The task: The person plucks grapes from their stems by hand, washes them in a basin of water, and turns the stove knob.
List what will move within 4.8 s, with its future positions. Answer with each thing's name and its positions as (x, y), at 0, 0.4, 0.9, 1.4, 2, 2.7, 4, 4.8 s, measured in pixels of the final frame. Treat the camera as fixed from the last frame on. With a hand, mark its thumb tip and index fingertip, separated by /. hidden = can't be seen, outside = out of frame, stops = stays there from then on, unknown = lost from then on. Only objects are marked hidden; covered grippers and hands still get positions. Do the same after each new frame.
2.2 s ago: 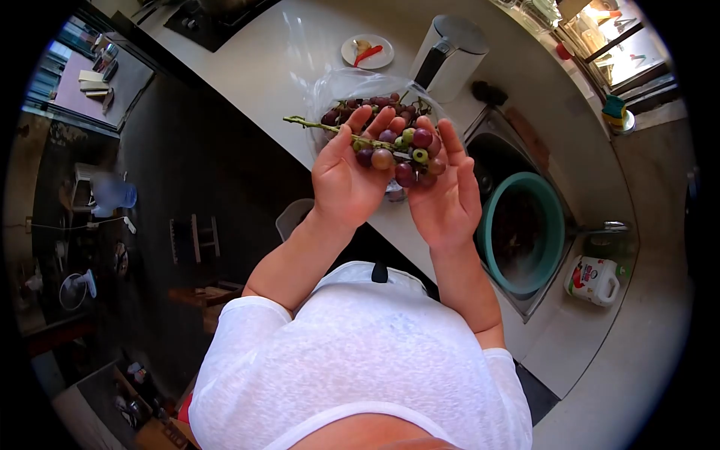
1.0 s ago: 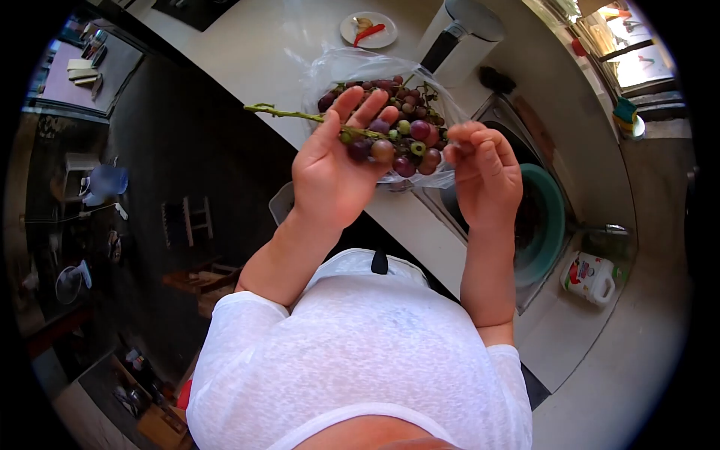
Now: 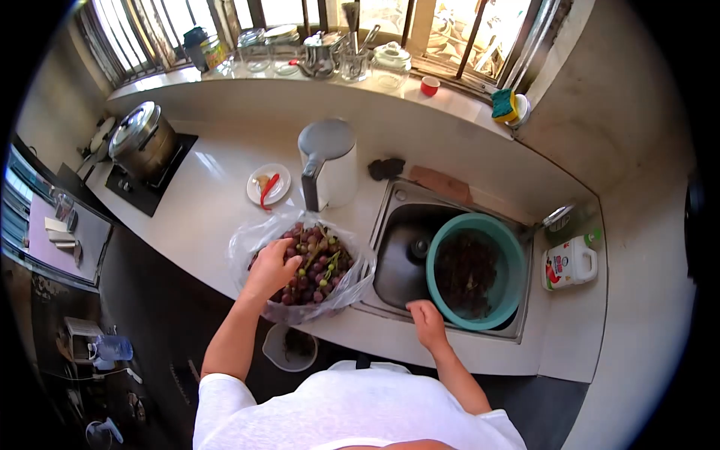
sliding window pane: (371, 17) (371, 17) (371, 17) (384, 6) (399, 10) (393, 13) (402, 11) (462, 30)
left hand: (295, 257)/(288, 242) (442, 110)/(440, 97) (455, 68)/(458, 66) (450, 48)/(434, 18) (481, 47)/(476, 64) (448, 39)/(453, 42) (427, 11)/(435, 21) (496, 59)/(482, 40)
right hand: (413, 308)/(410, 308) (444, 327)/(439, 340) (460, 324)/(453, 340) (458, 326)/(452, 341) (458, 326)/(452, 340) (457, 327)/(452, 340) (452, 324)/(448, 336) (452, 326)/(447, 336)

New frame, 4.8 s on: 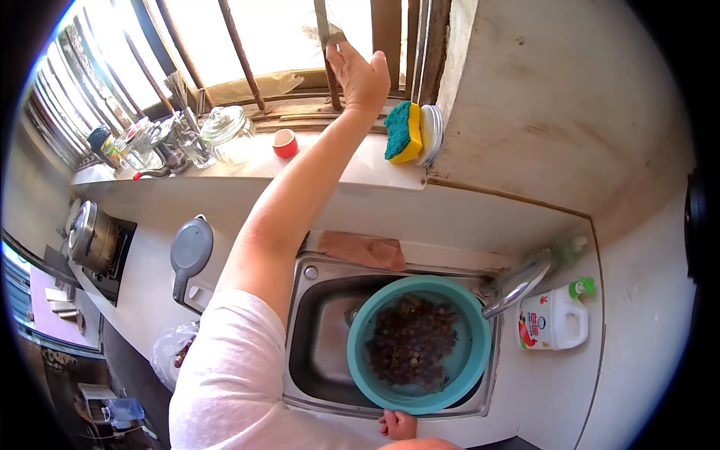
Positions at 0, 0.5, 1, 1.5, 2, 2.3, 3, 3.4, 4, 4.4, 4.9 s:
grape bunch with long green stem: hidden hidden hidden hidden hidden hidden (204, 383) (223, 361) (163, 377) (159, 401) (158, 423)
sliding window pane: (306, 39) (309, 44) (304, 42) (267, 2) (267, 2) (267, 2) (267, 2) hidden hidden hidden hidden
left hand: (378, 58)/(346, 39) (386, 36)/(366, 39) (392, 33)/(404, 50) (364, 210)/(414, 206) (194, 417)/(208, 408) (158, 424)/(165, 414) (199, 381)/(201, 376) (224, 361)/(222, 354) (134, 360)/(138, 357) (132, 386)/(135, 386) (136, 402)/(140, 405)
right hand: (386, 412)/(382, 421) (385, 413)/(381, 422) (386, 410)/(384, 420) (381, 412)/(384, 416) (393, 402)/(388, 412) (372, 407)/(367, 413) (288, 427)/(289, 426) (288, 430)/(288, 433) (281, 432)/(282, 435) (235, 436)/(240, 437) (183, 440)/(173, 437)

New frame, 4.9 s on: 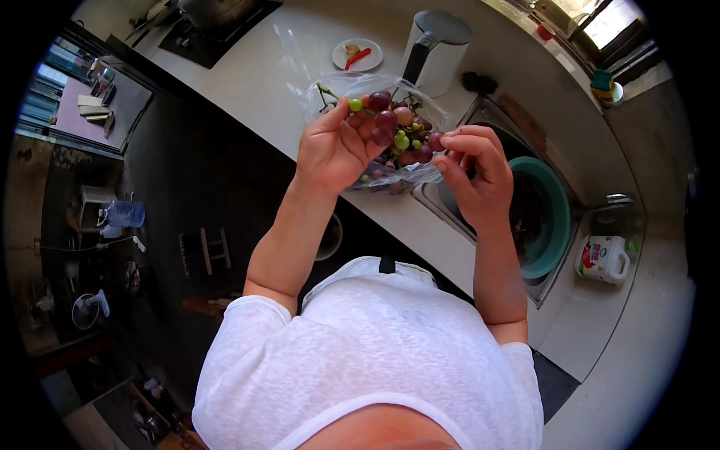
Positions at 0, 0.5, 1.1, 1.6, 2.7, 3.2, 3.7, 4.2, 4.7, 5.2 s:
grape bunch with long green stem: (396, 128) (406, 132) (398, 133) (396, 124) (401, 123) (414, 136) (417, 153) (415, 160) (408, 161) (380, 133)
small cluster of purple grapes: hidden hidden hidden hidden hidden hidden (475, 98) (458, 122) (456, 125) (520, 202)
left hand: (338, 99)/(375, 95) (361, 100)/(369, 102) (365, 88)/(373, 92) (361, 87)/(371, 89) (382, 99)/(388, 80) (411, 114)/(424, 117) (413, 130)/(428, 146) (415, 131)/(431, 153) (411, 135)/(421, 156) (363, 108)/(390, 112)
right hand: (438, 160)/(448, 144) (436, 145)/(443, 106) (408, 133)/(402, 121) (394, 155)/(404, 109) (413, 108)/(413, 103) (431, 108)/(434, 100) (487, 90)/(478, 87) (441, 131)/(427, 124) (439, 132)/(436, 124) (516, 190)/(514, 192)

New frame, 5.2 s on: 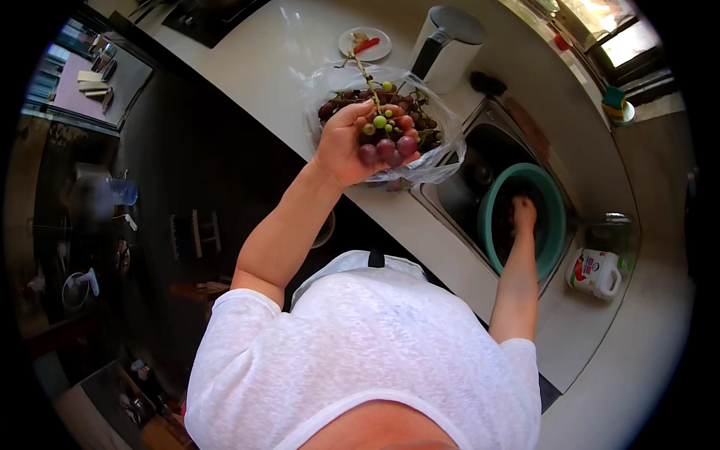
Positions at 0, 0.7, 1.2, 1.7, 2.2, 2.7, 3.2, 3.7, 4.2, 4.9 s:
grape bunch with long green stem: (385, 130) (409, 122) (404, 126) (393, 128) (392, 138) (383, 125) (399, 130) (420, 130) (411, 126) (406, 123)
left hand: (369, 103)/(397, 110) (379, 93)/(413, 91) (394, 103)/(408, 106) (399, 106)/(400, 109) (405, 115)/(400, 122) (388, 90)/(394, 99) (411, 98)/(414, 101) (430, 111)/(429, 108) (417, 98)/(418, 98) (402, 119)/(402, 113)
right hand: (515, 196)/(513, 198) (433, 138)/(432, 116) (423, 129)/(402, 120) (401, 125)/(402, 106) (414, 124)/(414, 111) (466, 125)/(459, 116) (408, 147)/(413, 127) (407, 144)/(403, 124) (421, 136)/(410, 128) (422, 118)/(416, 115)

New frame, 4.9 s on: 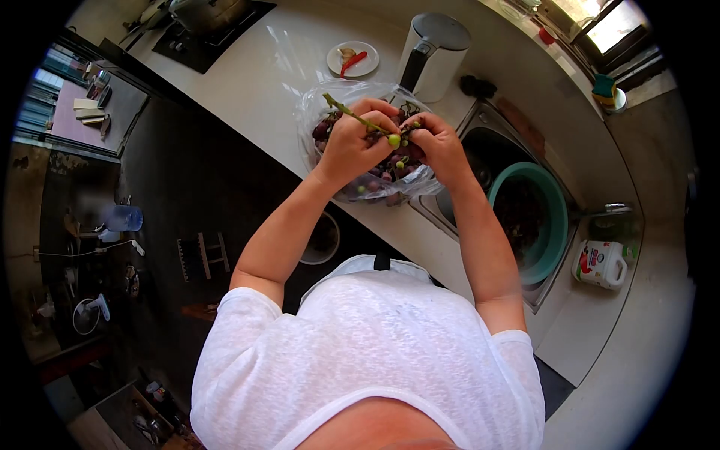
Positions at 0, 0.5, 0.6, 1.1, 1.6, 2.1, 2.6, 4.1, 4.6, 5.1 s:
grape bunch with long green stem: (396, 139) (395, 138) (396, 139) (377, 121) (350, 75) (346, 106) (388, 124) (344, 80) (272, 214) (276, 213)
handful of purple grapes: hidden hidden hidden (399, 144) (386, 173) (513, 228) hidden hidden hidden hidden
a few purple grapes: hidden hidden hidden hidden hidden hidden hidden (392, 147) (510, 202) hidden
left hand: (392, 136)/(391, 131) (392, 131)/(396, 125) (392, 135)/(397, 129) (377, 108)/(378, 104) (352, 65)/(351, 61) (329, 84)/(341, 83) (375, 95)/(388, 100) (347, 79)/(345, 67) (273, 205)/(276, 205) (264, 208)/(269, 204)
right hand: (412, 133)/(406, 130) (405, 128)/(399, 124) (405, 126)/(398, 123) (399, 130)/(392, 127) (386, 156)/(376, 158) (518, 217)/(516, 215) (418, 144)/(414, 125) (389, 139)/(388, 140) (519, 195)/(517, 188) (522, 232)/(524, 228)

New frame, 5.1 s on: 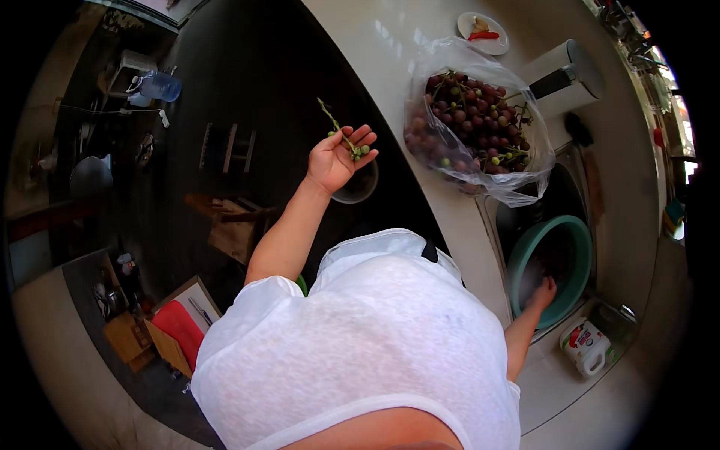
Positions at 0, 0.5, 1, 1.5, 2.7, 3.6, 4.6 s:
small grape sprig: hidden hidden hidden (515, 131) (534, 163) (540, 191) (525, 203)
left hand: (337, 130)/(347, 129) (330, 168)/(325, 152) (513, 163)/(509, 148) (512, 129)/(509, 128) (540, 156)/(546, 161) (537, 195)/(541, 189) (515, 191)/(516, 186)
right hand: (545, 278)/(548, 275) (562, 265)/(566, 260) (541, 231)/(543, 223) (535, 235)/(537, 229) (541, 180)/(541, 167) (543, 209)/(564, 197) (518, 212)/(534, 201)

